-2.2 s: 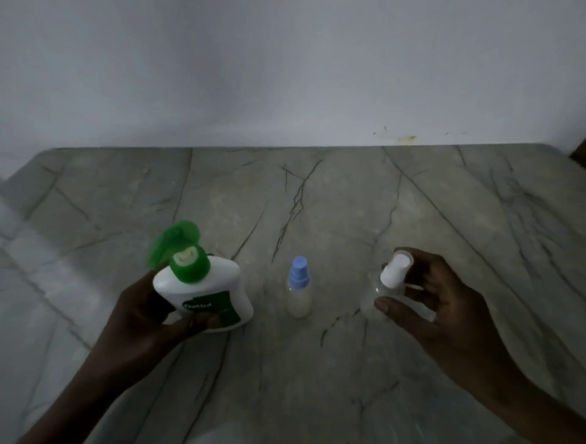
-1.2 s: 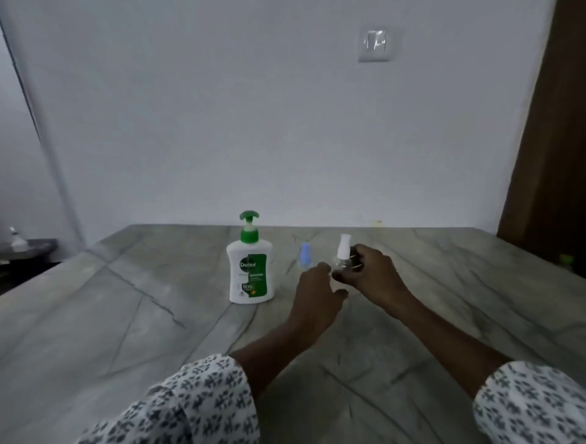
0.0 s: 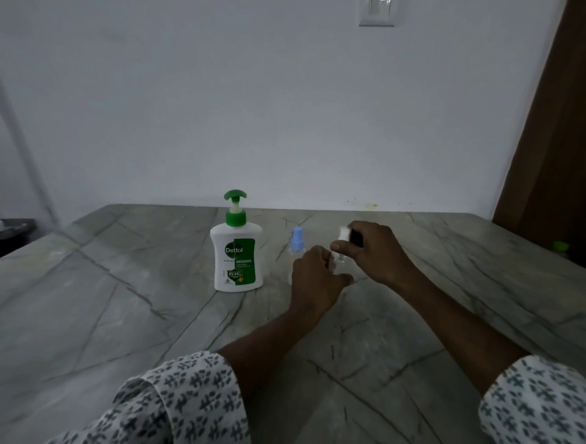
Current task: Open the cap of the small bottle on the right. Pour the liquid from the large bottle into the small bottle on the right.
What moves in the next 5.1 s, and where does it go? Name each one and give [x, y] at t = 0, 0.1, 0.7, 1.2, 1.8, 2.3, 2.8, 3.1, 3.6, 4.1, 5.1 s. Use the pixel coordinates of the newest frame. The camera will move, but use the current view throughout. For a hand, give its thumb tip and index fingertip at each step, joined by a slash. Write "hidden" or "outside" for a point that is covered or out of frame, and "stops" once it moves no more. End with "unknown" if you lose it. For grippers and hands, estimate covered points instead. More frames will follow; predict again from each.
white spray cap with tube: [344, 238] [344, 238] [344, 239] [344, 237] [364, 202] [389, 200] [369, 269] [366, 272] [377, 277] [379, 273] [377, 285]
left hand: [354, 274]/[334, 265] [354, 275]/[336, 265] [353, 274]/[336, 264] [352, 275]/[335, 264] [353, 275]/[334, 262] [354, 275]/[335, 260] [354, 276]/[332, 253] [352, 278]/[332, 255] [352, 271]/[326, 236] [350, 270]/[327, 237] [342, 254]/[336, 217]
right hand: [332, 242]/[344, 243] [335, 244]/[341, 237] [334, 251]/[353, 205] [336, 244]/[367, 201] [360, 215]/[378, 184] [383, 208]/[386, 195] [359, 278]/[377, 273] [351, 280]/[373, 276] [368, 258]/[363, 242] [375, 279]/[380, 259] [370, 287]/[366, 252]

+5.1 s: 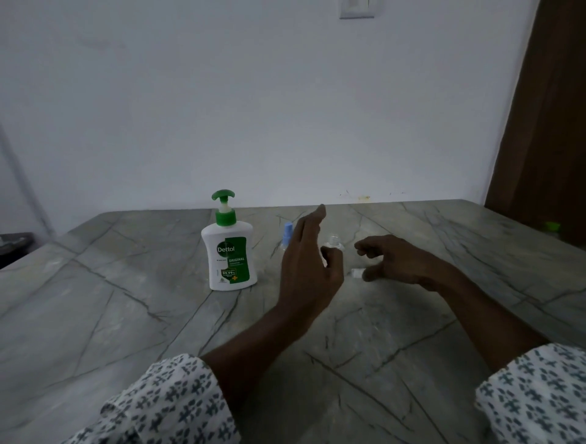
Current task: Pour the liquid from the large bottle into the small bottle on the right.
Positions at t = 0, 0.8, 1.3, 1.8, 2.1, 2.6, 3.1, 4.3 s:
white Dettol bottle with green pump: [229, 253] [230, 253] [233, 267] [232, 263] [234, 264] [236, 268] [241, 270] [247, 272]
small clear bottle: [334, 252] [326, 261] [305, 261] [282, 253] [264, 225] [274, 236] [280, 227] [293, 240]
left hand: [331, 246]/[322, 210] [241, 233]/[225, 178] [245, 238]/[202, 178] [197, 187]/[246, 214] [228, 188]/[250, 218] [234, 193]/[251, 235] [245, 192]/[260, 234] [266, 204]/[271, 233]
right hand: [362, 277]/[357, 244] [320, 268]/[323, 251] [298, 268]/[300, 251] [273, 255]/[276, 235] [250, 236]/[256, 216] [261, 248]/[265, 222] [264, 237]/[270, 213] [278, 247]/[283, 218]

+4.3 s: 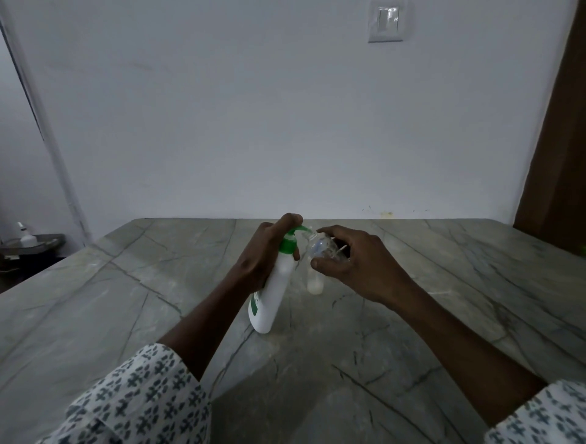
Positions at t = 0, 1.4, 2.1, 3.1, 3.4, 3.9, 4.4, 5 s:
white Dettol bottle with green pump: [276, 282] [276, 282] [276, 281] [275, 284] [270, 281] [261, 280] [268, 277] [274, 278]
small clear bottle: [325, 253] [325, 252] [325, 259] [326, 257] [325, 250] [293, 238] [300, 239] [318, 248]
left hand: [299, 217]/[303, 245] [300, 212]/[305, 249] [303, 212]/[309, 247] [302, 219]/[306, 248] [294, 209]/[298, 256] [265, 231]/[255, 193] [283, 268]/[256, 205] [295, 261]/[278, 210]
right hand: [310, 259]/[315, 231] [309, 261]/[314, 236] [316, 252]/[311, 241] [314, 261]/[312, 240] [309, 255]/[309, 235] [274, 245]/[283, 228] [278, 246]/[287, 220] [299, 252]/[305, 224]

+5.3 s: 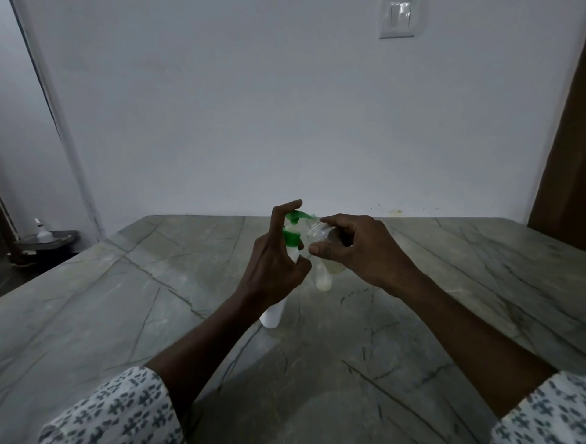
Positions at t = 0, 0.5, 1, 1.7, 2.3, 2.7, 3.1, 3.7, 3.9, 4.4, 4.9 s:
small clear bottle: [328, 244] [333, 253] [333, 255] [332, 253] [330, 258] [330, 255] [328, 256] [328, 261] [327, 256] [327, 262] [338, 255]
left hand: [307, 258]/[296, 203] [309, 261]/[304, 209] [308, 262]/[306, 206] [310, 262]/[306, 205] [312, 258]/[306, 211] [313, 259]/[306, 206] [314, 256]/[304, 207] [315, 253]/[308, 214] [317, 255]/[306, 204] [316, 253]/[310, 215] [314, 257]/[312, 209]
right hand: [309, 246]/[315, 220] [314, 255]/[320, 226] [324, 244]/[318, 245] [317, 256]/[317, 238] [324, 251]/[316, 239] [326, 248]/[319, 237] [324, 249]/[315, 239] [324, 253]/[315, 243] [325, 247]/[315, 238] [324, 253]/[315, 241] [330, 248]/[323, 235]

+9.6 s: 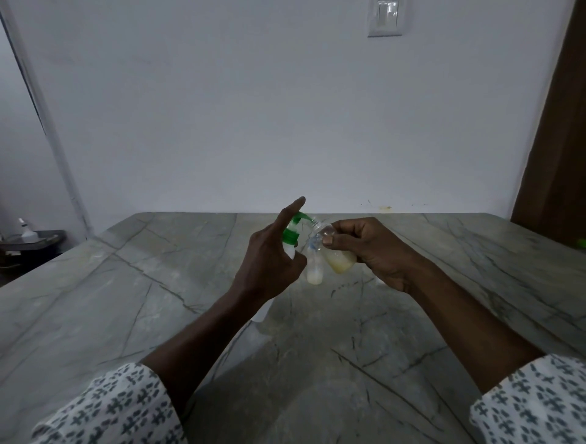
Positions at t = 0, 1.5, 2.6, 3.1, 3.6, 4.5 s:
small clear bottle: [336, 248] [329, 249] [326, 253] [324, 241] [321, 243] [312, 239]
left hand: [304, 254]/[303, 197] [307, 254]/[301, 197] [305, 248]/[302, 206] [304, 249]/[291, 195] [279, 216]/[289, 196] [264, 197]/[295, 225]
right hand: [324, 237]/[316, 234] [322, 238]/[313, 233] [318, 241]/[308, 235] [314, 234]/[306, 221] [313, 233]/[304, 222] [301, 231]/[292, 221]

